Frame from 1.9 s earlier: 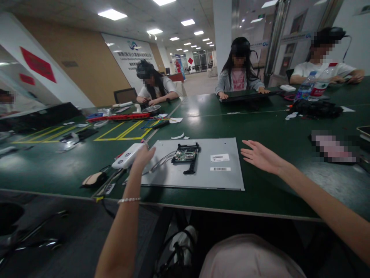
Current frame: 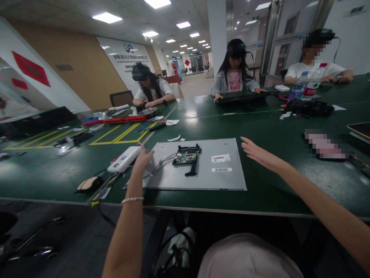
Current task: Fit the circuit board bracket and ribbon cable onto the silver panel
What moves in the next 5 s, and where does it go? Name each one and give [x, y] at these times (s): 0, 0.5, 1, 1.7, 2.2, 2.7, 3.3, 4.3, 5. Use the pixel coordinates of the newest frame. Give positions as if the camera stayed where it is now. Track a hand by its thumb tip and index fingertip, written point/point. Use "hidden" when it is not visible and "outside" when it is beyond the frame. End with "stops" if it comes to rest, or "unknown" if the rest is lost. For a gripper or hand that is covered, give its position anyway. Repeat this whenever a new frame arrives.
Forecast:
silver metal panel: [193, 164] [197, 164] [209, 164] [237, 163] [244, 161] stops
left hand: [153, 151]/[149, 151] [155, 151]/[154, 152] [166, 151]/[165, 149] [190, 150]/[188, 145] [190, 138]/[188, 140] [190, 140]/[188, 140] [190, 139]/[181, 134] [195, 141]/[190, 131] [202, 146]/[199, 136]
right hand: [244, 144]/[241, 137] [257, 131]/[254, 132] [262, 128]/[261, 129] [286, 122]/[279, 126] [296, 121]/[284, 127] [296, 121]/[288, 125] [297, 121]/[292, 125] [286, 130]/[291, 125] [248, 148]/[244, 145]

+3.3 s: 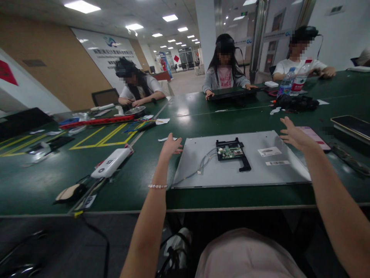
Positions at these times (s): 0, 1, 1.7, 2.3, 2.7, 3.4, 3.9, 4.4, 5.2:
left hand: [182, 139]/[171, 134] [187, 140]/[181, 130] [195, 146]/[192, 136] [198, 147]/[193, 137] [197, 147]/[193, 138] [196, 147]/[194, 139] [180, 142]/[181, 142] [183, 143]/[181, 143] [189, 138]/[186, 129]
right hand: [286, 117]/[282, 121] [276, 126]/[281, 121] [241, 146]/[236, 142] [234, 158]/[231, 139] [235, 159]/[233, 140] stops

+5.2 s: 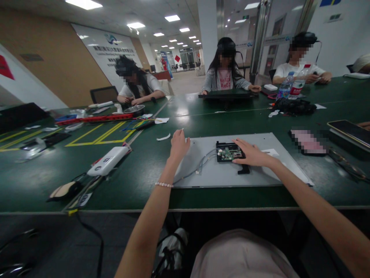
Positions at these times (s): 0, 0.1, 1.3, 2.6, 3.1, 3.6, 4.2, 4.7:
left hand: [188, 138]/[185, 130] [189, 138]/[187, 129] [219, 141]/[222, 141] [220, 144]/[225, 139] [221, 143]/[223, 143] [220, 143]/[223, 142] [218, 140]/[221, 140] [181, 139]/[177, 136]

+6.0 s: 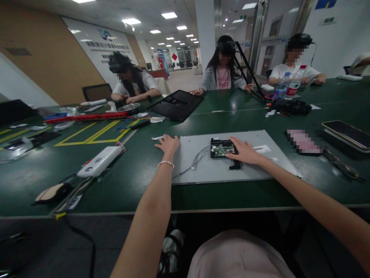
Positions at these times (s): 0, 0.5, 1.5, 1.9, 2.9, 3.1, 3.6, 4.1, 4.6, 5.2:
white ribbon cable strip: [158, 138] [162, 119] [213, 144] [234, 154] [236, 155] [236, 155] [236, 155] [239, 155] stops
left hand: [175, 137]/[168, 135] [179, 123]/[177, 112] [239, 149]/[244, 145] [227, 146]/[227, 134] [224, 145]/[220, 137] [224, 144]/[221, 140] [223, 145]/[220, 137] [236, 156]/[243, 156] [234, 158]/[240, 158] [233, 158]/[242, 156]
right hand: [227, 155]/[229, 137] [236, 139]/[237, 127] [242, 142]/[239, 145] [243, 149]/[245, 149] [244, 152]/[243, 150] [244, 152]/[244, 151] [244, 152]/[244, 150] [242, 154]/[243, 152] [244, 157]/[241, 157] [245, 151]/[244, 152]

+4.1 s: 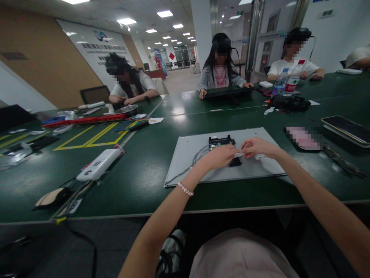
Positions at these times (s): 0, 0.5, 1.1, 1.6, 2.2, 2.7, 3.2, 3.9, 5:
silver metal panel: [225, 155] [225, 155] [225, 155] [226, 155] [226, 155] [223, 156] [215, 157] [197, 158] [182, 161]
left hand: [234, 156]/[241, 155] [232, 158]/[239, 158] [232, 158]/[240, 155] [199, 133]/[196, 129] [194, 145]/[190, 141] [196, 145]/[189, 140] [190, 145]/[182, 140] [181, 137]/[172, 133] [220, 148]/[216, 142]
right hand: [241, 154]/[242, 151] [242, 156]/[240, 156] [244, 151]/[242, 152] [260, 138]/[260, 130] [261, 136]/[262, 131] [259, 139]/[258, 137] [250, 144]/[248, 142] [240, 170]/[231, 154] [223, 171]/[217, 159]

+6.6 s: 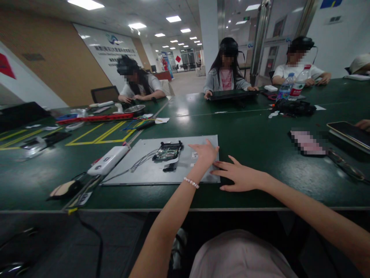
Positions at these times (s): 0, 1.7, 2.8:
black circuit board bracket: [168, 153] [164, 147] [164, 145]
left hand: [218, 147]/[205, 139] [173, 157]/[166, 147] [171, 127]/[171, 128]
right hand: [222, 190]/[211, 174] [206, 184]/[202, 170] [205, 182]/[201, 169]

